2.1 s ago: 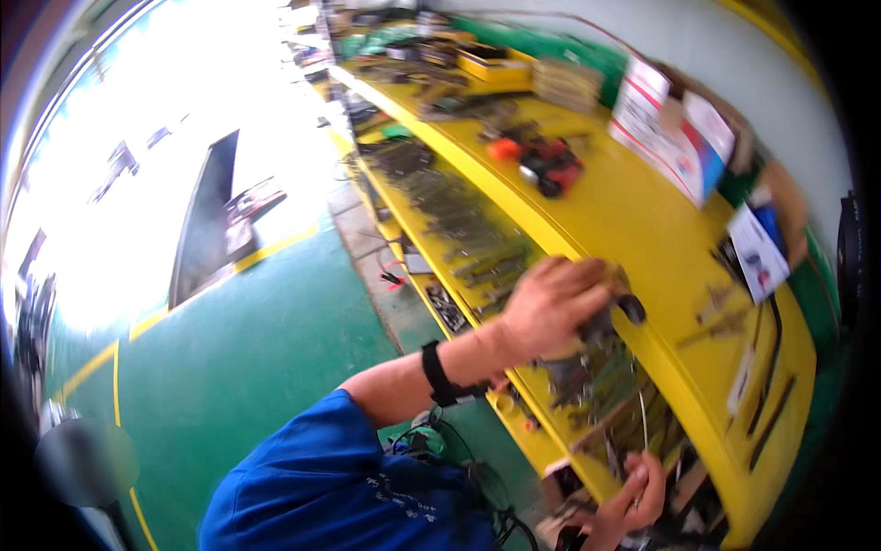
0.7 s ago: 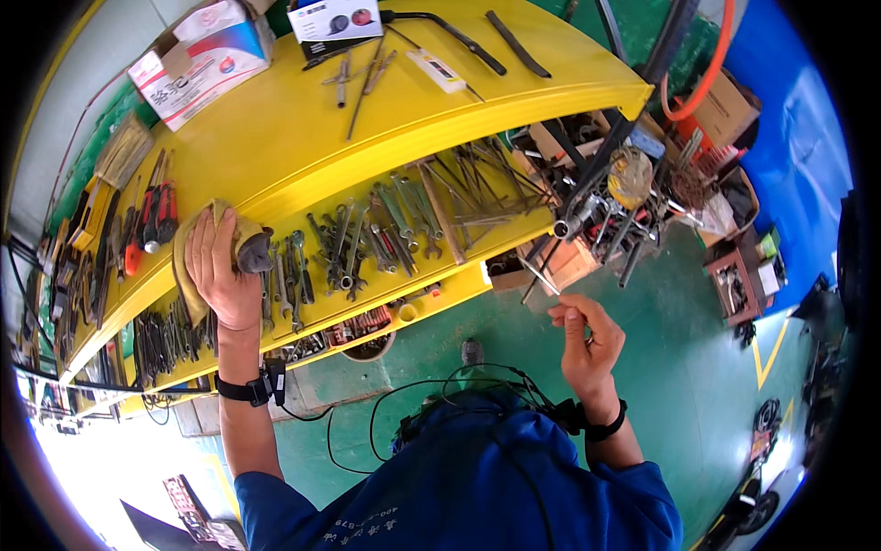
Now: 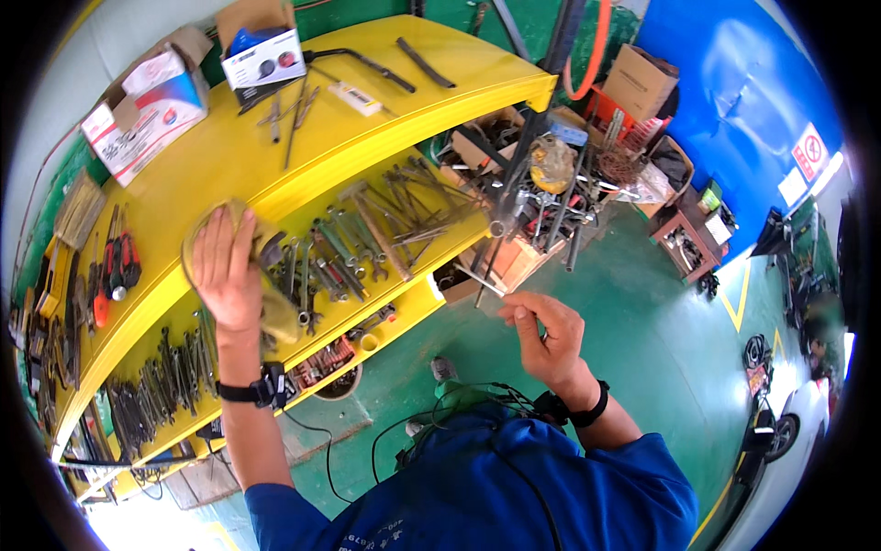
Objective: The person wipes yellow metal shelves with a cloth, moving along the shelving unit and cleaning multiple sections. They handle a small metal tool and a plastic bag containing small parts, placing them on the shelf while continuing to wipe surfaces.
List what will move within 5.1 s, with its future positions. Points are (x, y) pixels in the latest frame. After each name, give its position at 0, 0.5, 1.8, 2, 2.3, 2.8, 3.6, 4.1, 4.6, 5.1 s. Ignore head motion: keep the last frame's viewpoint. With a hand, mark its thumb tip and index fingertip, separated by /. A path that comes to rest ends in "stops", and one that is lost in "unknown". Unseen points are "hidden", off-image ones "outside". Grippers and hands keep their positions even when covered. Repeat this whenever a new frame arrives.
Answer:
yellow and gray cloth: (256, 270) (253, 313) (554, 124) (547, 130) (556, 125) (546, 132) (556, 96) (565, 40) (567, 25) (555, 12)
long silver hex key: (496, 291) (584, 238) (589, 191) (593, 190) (591, 190) (596, 189) (594, 190) (597, 191) (595, 189) (606, 196)
left hand: (234, 247)/(248, 213) (221, 296)/(204, 281) (539, 96)/(545, 77) (524, 102)/(535, 92) (534, 101)/(545, 90) (523, 103)/(532, 96) (530, 66)/(546, 58) outside outside outside
right hand: (521, 304)/(510, 298) (599, 251)/(592, 244) (601, 201)/(594, 197) (604, 201)/(597, 197) (603, 199)/(596, 195) (609, 199)/(602, 195) (608, 200)/(601, 197) (610, 201)/(603, 198) (609, 199)/(602, 197) (617, 205)/(611, 201)

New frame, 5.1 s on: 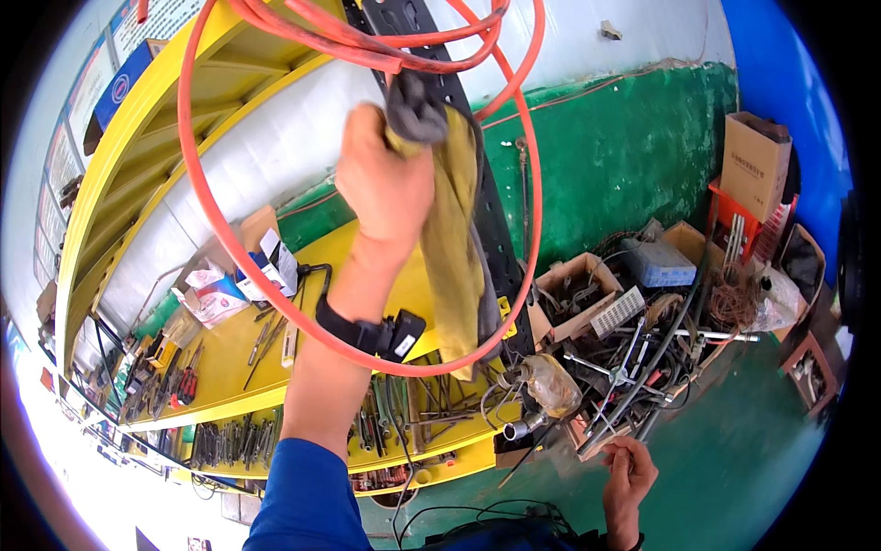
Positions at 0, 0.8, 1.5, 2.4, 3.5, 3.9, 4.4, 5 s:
yellow and gray cloth: (452, 214) (436, 173) (455, 191) (474, 318) (324, 511) (296, 527) (264, 502) (249, 470)
long silver hex key: (610, 434) (622, 428) (611, 436) (581, 420) (363, 510) (296, 517) (281, 482) (258, 443)
left hand: (418, 124)/(391, 130) (392, 28)/(370, 25) (432, 58)/(409, 54) (452, 274)/(440, 255) (325, 518)/(309, 497) (306, 530)/(293, 511) (270, 501)/(262, 486) (256, 468)/(247, 451)
right hand: (623, 447)/(616, 441) (634, 448)/(627, 442) (623, 452)/(616, 446) (602, 436)/(595, 426) (348, 497)/(347, 500) (296, 519)/(301, 524) (283, 488)/(276, 480) (252, 446)/(260, 455)

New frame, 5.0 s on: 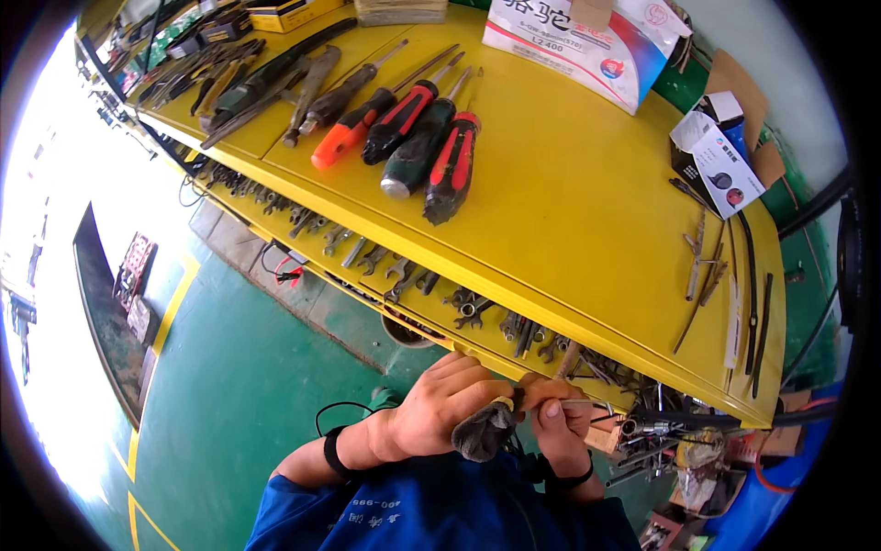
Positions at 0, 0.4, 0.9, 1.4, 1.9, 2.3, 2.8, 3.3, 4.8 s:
yellow and gray cloth: (485, 424) (356, 358) (283, 267) (273, 206) (251, 213) (281, 220) (231, 281) (188, 295) (117, 156)
long silver hex key: (562, 402) (525, 399) (409, 378) (402, 356) (414, 342) (407, 319) (384, 322) (277, 285) (138, 135)
left hand: (495, 419)/(509, 391) (378, 345)/(378, 312) (298, 255)/(289, 218) (271, 192)/(267, 162) (251, 194)/(247, 144) (279, 221)/(277, 172) (208, 264)/(231, 243) (170, 280)/(180, 271) (117, 150)/(120, 145)
right hand: (549, 406)/(523, 401) (557, 409)/(527, 396) (416, 390)/(408, 375) (409, 357)/(399, 351) (424, 337)/(407, 331) (410, 319)/(397, 311) (382, 310)/(369, 309) (269, 291)/(269, 284) (138, 141)/(139, 128)

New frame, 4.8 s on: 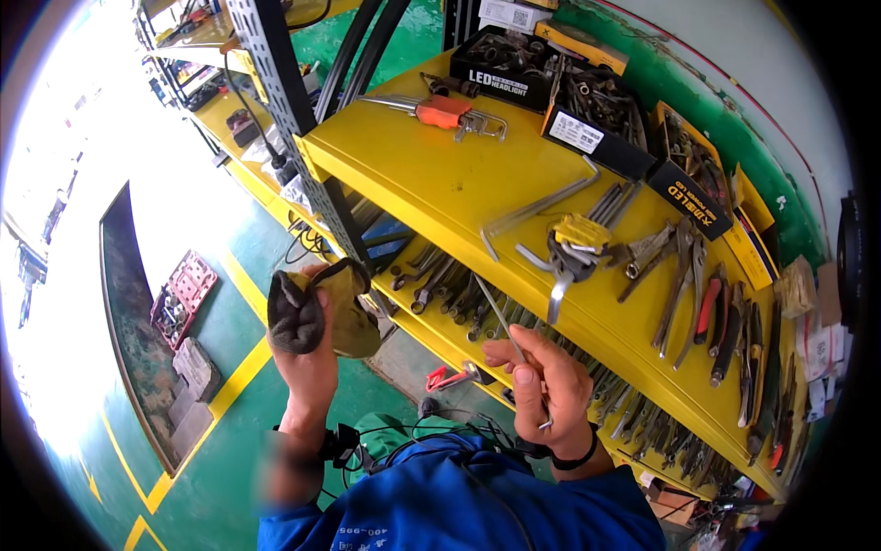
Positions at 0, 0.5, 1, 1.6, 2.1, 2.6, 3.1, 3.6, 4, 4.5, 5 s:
yellow and gray cloth: (325, 310) (360, 208) (350, 221) (351, 226) (349, 230) (351, 230) (350, 229) (348, 231) (349, 232) (348, 215) (432, 219)
long silver hex key: (515, 346) (472, 284) (443, 265) (447, 262) (445, 264) (457, 258) (459, 258) (462, 257) (461, 268) (502, 306) (479, 346)
left hand: (323, 294)/(319, 270) (360, 184)/(364, 163) (360, 194)/(368, 177) (362, 199)/(367, 183) (362, 201)/(366, 183) (360, 201)/(366, 185) (360, 203)/(365, 183) (359, 206)/(367, 184) (358, 207)/(365, 184) (365, 187)/(368, 177) (436, 185)/(450, 161)
right hand: (518, 366)/(517, 327) (466, 298)/(480, 258) (432, 302)/(448, 243) (438, 303)/(453, 244) (427, 302)/(451, 241) (449, 307)/(458, 240) (440, 307)/(462, 240) (444, 304)/(465, 241) (450, 320)/(463, 244) (490, 336)/(506, 291) (475, 377)/(485, 339)

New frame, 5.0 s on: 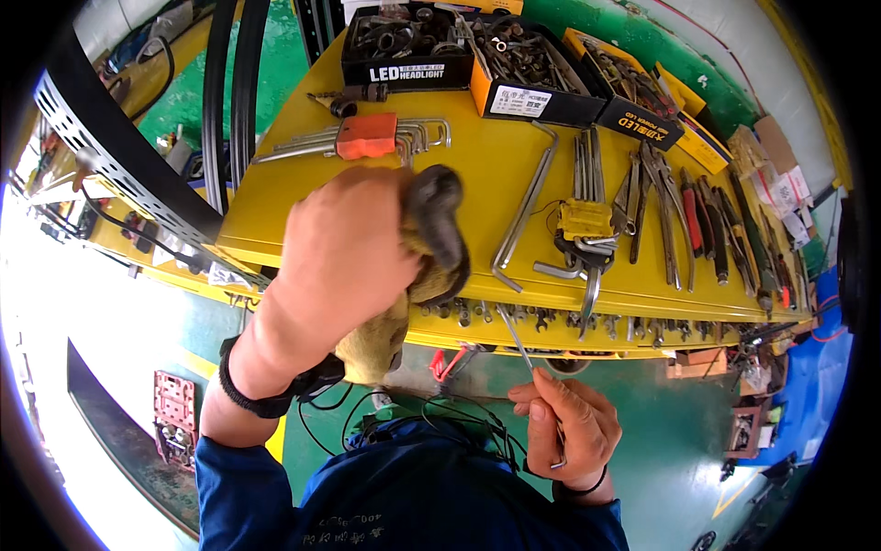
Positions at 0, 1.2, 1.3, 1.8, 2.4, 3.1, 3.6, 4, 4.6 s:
yellow and gray cloth: (417, 269) (410, 250) (410, 250) (401, 256) (287, 352) (204, 444) (169, 486) (138, 475) (120, 445)
long silver hex key: (533, 372) (513, 367) (509, 375) (540, 367) (492, 363) hidden hidden (133, 456) (115, 429)
hex key set in orange holder: (366, 136) (366, 136) (366, 136) (381, 126) (370, 123) hidden hidden hidden hidden
left hand: (402, 230)/(404, 196) (383, 221)/(372, 198) (384, 216)/(377, 192) (389, 211)/(368, 183) (230, 365)/(251, 309) (180, 444)/(201, 425) (155, 487)/(162, 469) (129, 462)/(138, 463) (111, 432)/(120, 435)
right hand: (542, 397)/(538, 365) (525, 392)/(521, 365) (526, 394)/(521, 368) (549, 389)/(549, 368) (517, 389)/(505, 379) (284, 468)/(269, 463) (179, 492)/(171, 496) (135, 453)/(134, 457) (117, 424)/(115, 429)

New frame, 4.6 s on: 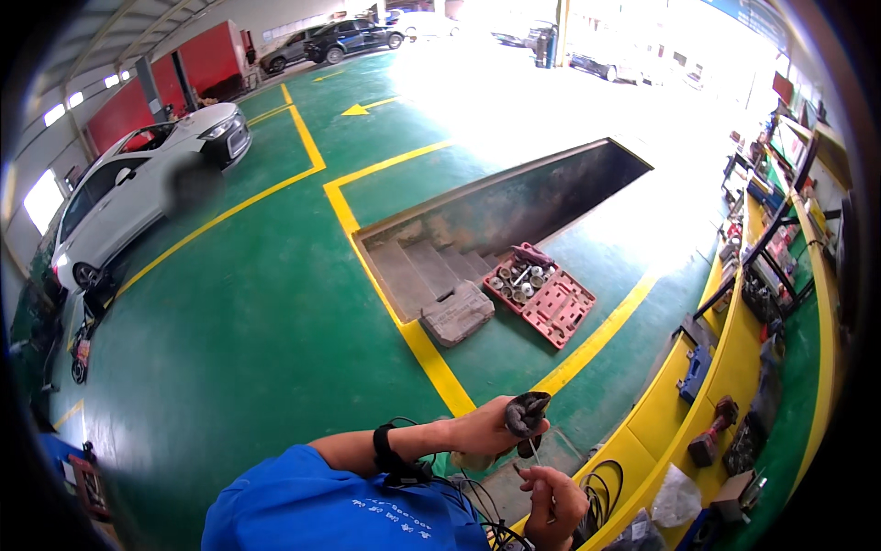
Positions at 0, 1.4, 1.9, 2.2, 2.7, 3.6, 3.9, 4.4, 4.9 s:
yellow and gray cloth: (524, 420) (667, 347) (690, 351) (727, 354) (802, 330) (808, 422) (808, 425) (799, 414) (797, 405)
long silver hex key: (538, 464) (682, 430) (699, 430) (705, 446) (701, 451) (634, 511) (636, 510) (658, 492) (660, 488)
left hand: (546, 425)/(536, 429) (665, 343)/(678, 338) (689, 347)/(693, 353) (729, 339)/(736, 348) (802, 333)/(815, 324) unknown
right hand: (538, 483)/(539, 464) (670, 420)/(688, 416) (688, 425)/(699, 422) (693, 433)/(705, 438) (693, 436)/(697, 440) (640, 490)/(651, 485) (649, 488)/(659, 483) stops

